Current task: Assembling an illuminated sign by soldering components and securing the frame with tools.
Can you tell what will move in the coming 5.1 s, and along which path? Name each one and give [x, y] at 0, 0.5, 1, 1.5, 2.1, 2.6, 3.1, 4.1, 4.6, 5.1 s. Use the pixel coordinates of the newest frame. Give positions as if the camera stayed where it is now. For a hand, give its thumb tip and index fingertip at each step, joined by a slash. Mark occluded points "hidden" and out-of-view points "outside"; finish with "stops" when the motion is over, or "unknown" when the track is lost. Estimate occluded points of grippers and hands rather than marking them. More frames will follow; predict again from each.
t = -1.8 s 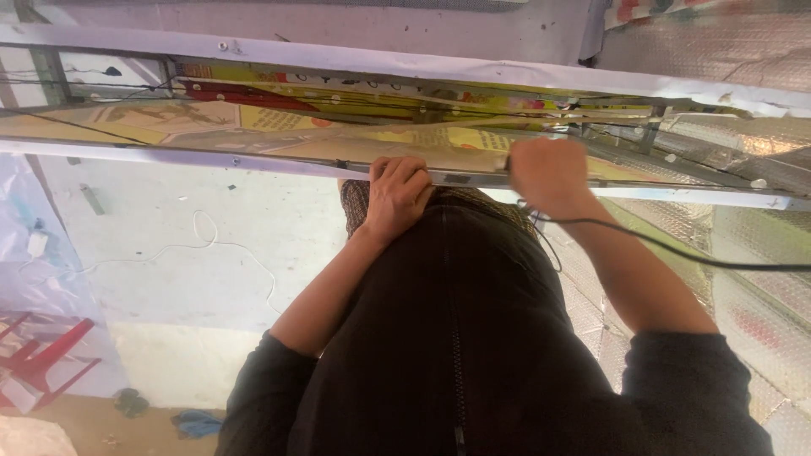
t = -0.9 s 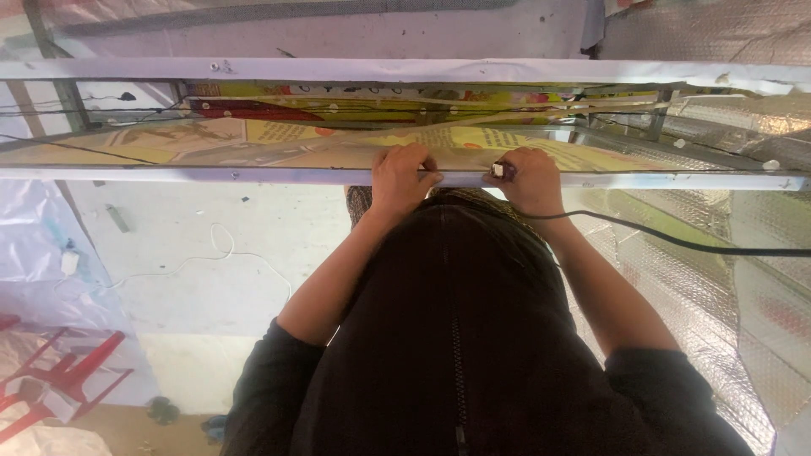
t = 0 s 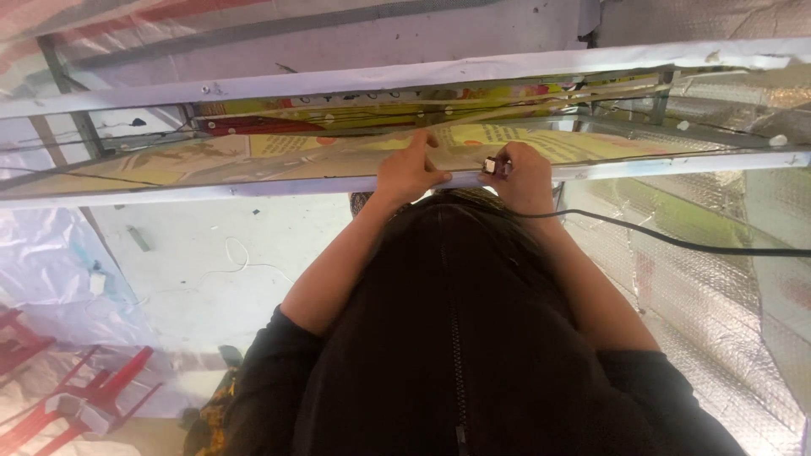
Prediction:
purple lighter: [495, 166] [497, 165] [497, 162] [499, 160] [500, 159] [500, 157] [511, 153] [749, 205] [755, 200] [761, 180]
white hot glue stick: hidden hidden hidden hidden hidden hidden hidden [749, 192] [755, 186] [763, 162]
left hand: [448, 178]/[434, 147] [454, 182]/[436, 147] [434, 189]/[436, 152] [445, 186]/[437, 176] [457, 183]/[430, 180] [449, 184]/[428, 167] [367, 182]/[342, 152] [557, 159]/[549, 149] [498, 161]/[492, 123] [416, 192]/[423, 158]
right hand: [478, 182]/[501, 170] [480, 181]/[502, 173] [479, 184]/[502, 171] [482, 183]/[503, 167] [483, 184]/[499, 144] [482, 181]/[497, 143] [488, 169]/[504, 141] [725, 193]/[732, 196] [729, 183]/[738, 186] [739, 160]/[746, 162]

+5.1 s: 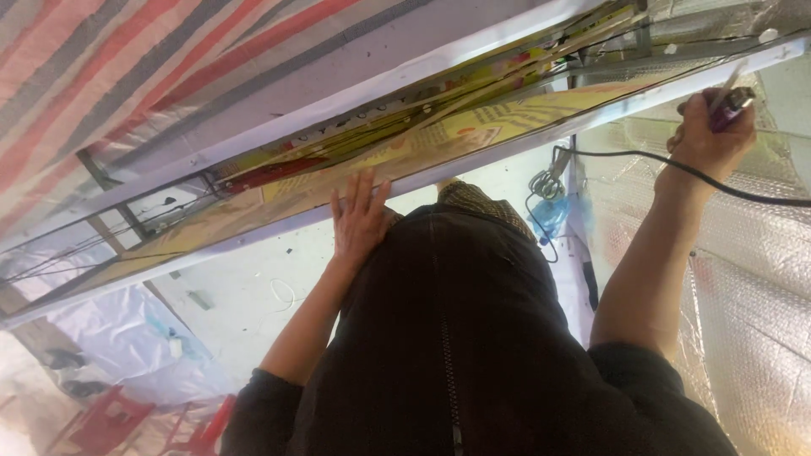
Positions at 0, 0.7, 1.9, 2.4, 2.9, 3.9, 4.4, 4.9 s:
purple lighter: [729, 108] [713, 269] [590, 145] [547, 140] [522, 123] [515, 123] [526, 108] [527, 116]
white hot glue stick: [725, 89] [719, 256] [566, 130] [442, 109] [460, 100] stops
left hand: [391, 212]/[385, 181] [519, 105]/[500, 122] [548, 163]/[553, 140] [459, 140]/[454, 119] [470, 137]/[460, 141] stops
right hand: [698, 93]/[706, 94] [695, 246]/[698, 248] [561, 140]/[559, 140] [529, 141]/[535, 123] [503, 125]/[518, 113] [507, 122]/[515, 130] [511, 112]/[515, 109] [513, 115]/[517, 116]

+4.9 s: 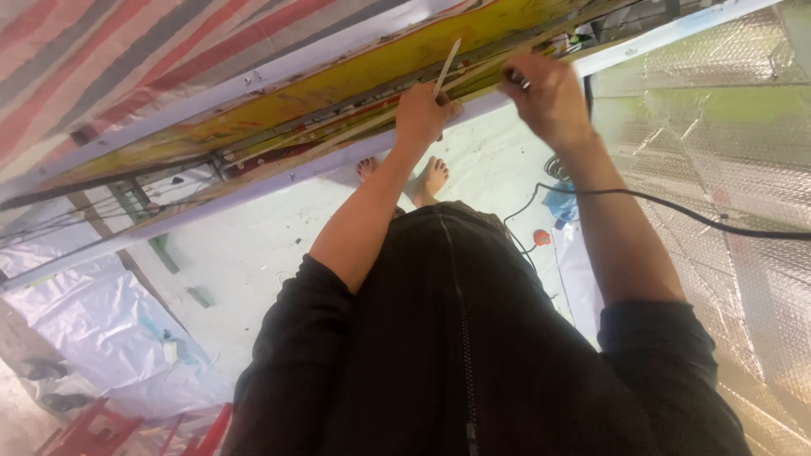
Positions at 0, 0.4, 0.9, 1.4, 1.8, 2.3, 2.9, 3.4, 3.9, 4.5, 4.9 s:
purple lighter: [514, 79] [513, 69] [503, 81] [505, 81] [495, 81] [509, 59] [502, 70] [470, 141] [378, 196] [338, 210] [308, 220]
white hot glue stick: [446, 68] [441, 68] [443, 67] [439, 65] [435, 68] [435, 65] [414, 78] [352, 195] [199, 243] [211, 204] [201, 200]
left hand: [457, 111]/[445, 114] [455, 111]/[442, 114] [454, 111]/[441, 112] [453, 109]/[441, 110] [453, 108]/[439, 109] [450, 108]/[438, 107] [429, 106]/[430, 99] [369, 199]/[376, 187] [218, 240]/[212, 225] [230, 218]/[218, 216] [207, 227]/[190, 225]
right hand: [499, 78]/[504, 78] [499, 71]/[499, 71] [491, 85]/[495, 78] [492, 72]/[498, 71] [492, 74]/[493, 75] [493, 67]/[495, 64] [490, 76]/[492, 70] [460, 143]/[463, 131] [368, 201]/[358, 183] [289, 188]/[295, 193] [279, 201]/[282, 194]

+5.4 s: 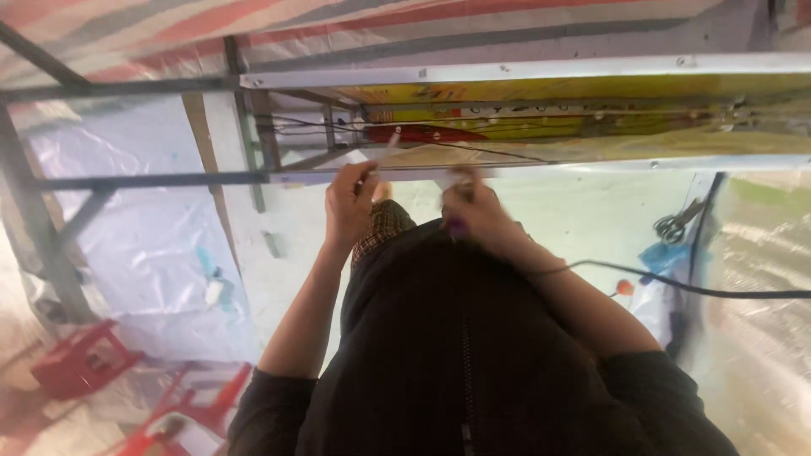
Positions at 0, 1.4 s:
purple lighter: [459, 212] [447, 198]
white hot glue stick: [384, 155] [413, 189]
left hand: [371, 176]/[373, 164] [399, 188]/[402, 187]
right hand: [441, 204]/[443, 173] [459, 165]/[439, 201]

